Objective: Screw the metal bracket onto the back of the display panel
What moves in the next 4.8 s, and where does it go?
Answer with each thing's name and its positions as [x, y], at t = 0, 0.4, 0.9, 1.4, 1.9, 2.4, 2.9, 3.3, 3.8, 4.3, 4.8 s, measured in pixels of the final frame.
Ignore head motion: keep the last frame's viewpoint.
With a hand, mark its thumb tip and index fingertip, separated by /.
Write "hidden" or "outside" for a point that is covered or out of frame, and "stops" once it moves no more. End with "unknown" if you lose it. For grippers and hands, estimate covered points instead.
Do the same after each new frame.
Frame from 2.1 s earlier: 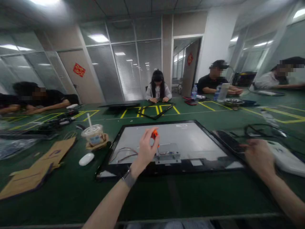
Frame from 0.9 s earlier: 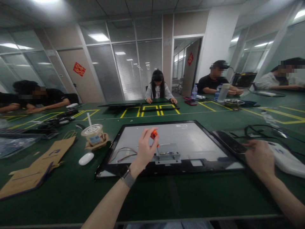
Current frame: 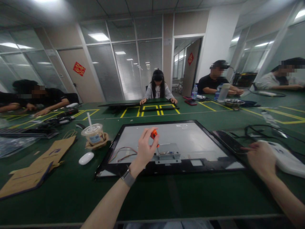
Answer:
left hand: [157, 135]/[158, 129] [157, 135]/[158, 130] [157, 135]/[158, 130] [158, 136]/[159, 130] [159, 135]/[160, 128] [163, 134]/[165, 130] [155, 129]/[158, 129] [158, 131]/[163, 130] [158, 131]/[162, 133] [155, 129]/[150, 146] [159, 124]/[153, 135]
right hand: [251, 148]/[247, 145] [253, 147]/[250, 145] [251, 147]/[249, 145] [247, 145]/[247, 144] [209, 152]/[204, 144] [186, 147]/[181, 140] [175, 141]/[173, 134] stops

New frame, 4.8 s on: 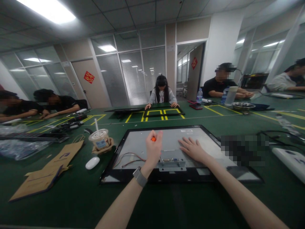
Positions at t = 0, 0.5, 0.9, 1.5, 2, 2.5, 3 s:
orange and black screwdriver: [156, 146] [156, 148] [159, 149] [161, 151] [157, 151] [157, 151] [159, 149]
left hand: [162, 130]/[156, 141] [156, 132]/[154, 141] [155, 137]/[159, 145] [158, 137]/[159, 143] [154, 134]/[155, 143] [154, 134]/[155, 144] [159, 137]/[159, 141]

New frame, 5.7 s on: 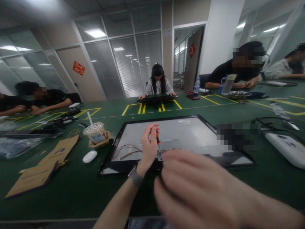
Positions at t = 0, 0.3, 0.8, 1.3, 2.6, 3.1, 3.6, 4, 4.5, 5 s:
left hand: [154, 127]/[158, 126] [157, 128]/[160, 127] [156, 128]/[160, 128] [160, 129]/[163, 127] [158, 128]/[164, 127] [160, 131]/[165, 128] [152, 135]/[156, 127] [159, 132]/[162, 127] [164, 125]/[168, 124] [158, 125]/[161, 123]
right hand: [169, 187]/[162, 182] [181, 129]/[177, 128] [182, 134]/[178, 130] stops

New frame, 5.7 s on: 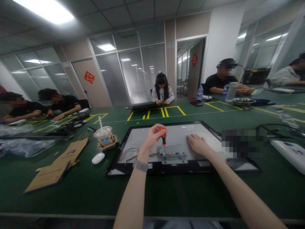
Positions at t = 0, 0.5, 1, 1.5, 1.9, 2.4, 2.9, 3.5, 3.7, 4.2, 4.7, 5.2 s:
left hand: [166, 131]/[165, 129] [163, 127]/[166, 125] [165, 126]/[167, 127] [167, 126]/[171, 128] [170, 128]/[168, 128] [165, 127]/[169, 128] [172, 132]/[168, 130] [171, 131]/[170, 128] [167, 127]/[169, 128] [166, 127]/[166, 127] stops

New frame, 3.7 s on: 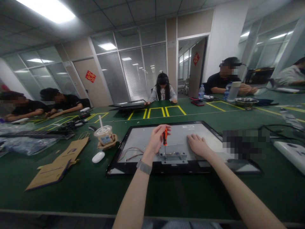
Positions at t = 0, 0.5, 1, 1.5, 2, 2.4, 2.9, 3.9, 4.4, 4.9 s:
left hand: [167, 127]/[169, 128] [166, 127]/[167, 127] [168, 128]/[168, 125] [169, 128]/[168, 125] [166, 125]/[169, 125] [167, 125]/[167, 129] [168, 126]/[169, 128] [164, 124]/[167, 128] [157, 127]/[160, 129] [160, 130]/[162, 130]

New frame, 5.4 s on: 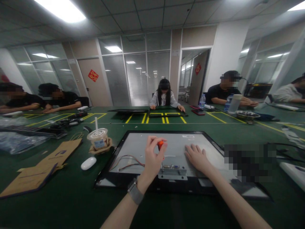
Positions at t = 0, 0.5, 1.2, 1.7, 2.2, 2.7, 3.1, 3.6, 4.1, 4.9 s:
left hand: [164, 143]/[166, 142] [160, 141]/[165, 140] [163, 143]/[166, 140] [162, 141]/[164, 140] [163, 141]/[165, 140] [162, 141]/[165, 139] [161, 140]/[165, 139] [165, 142]/[169, 140] [159, 141]/[165, 140] [163, 156]/[164, 142]

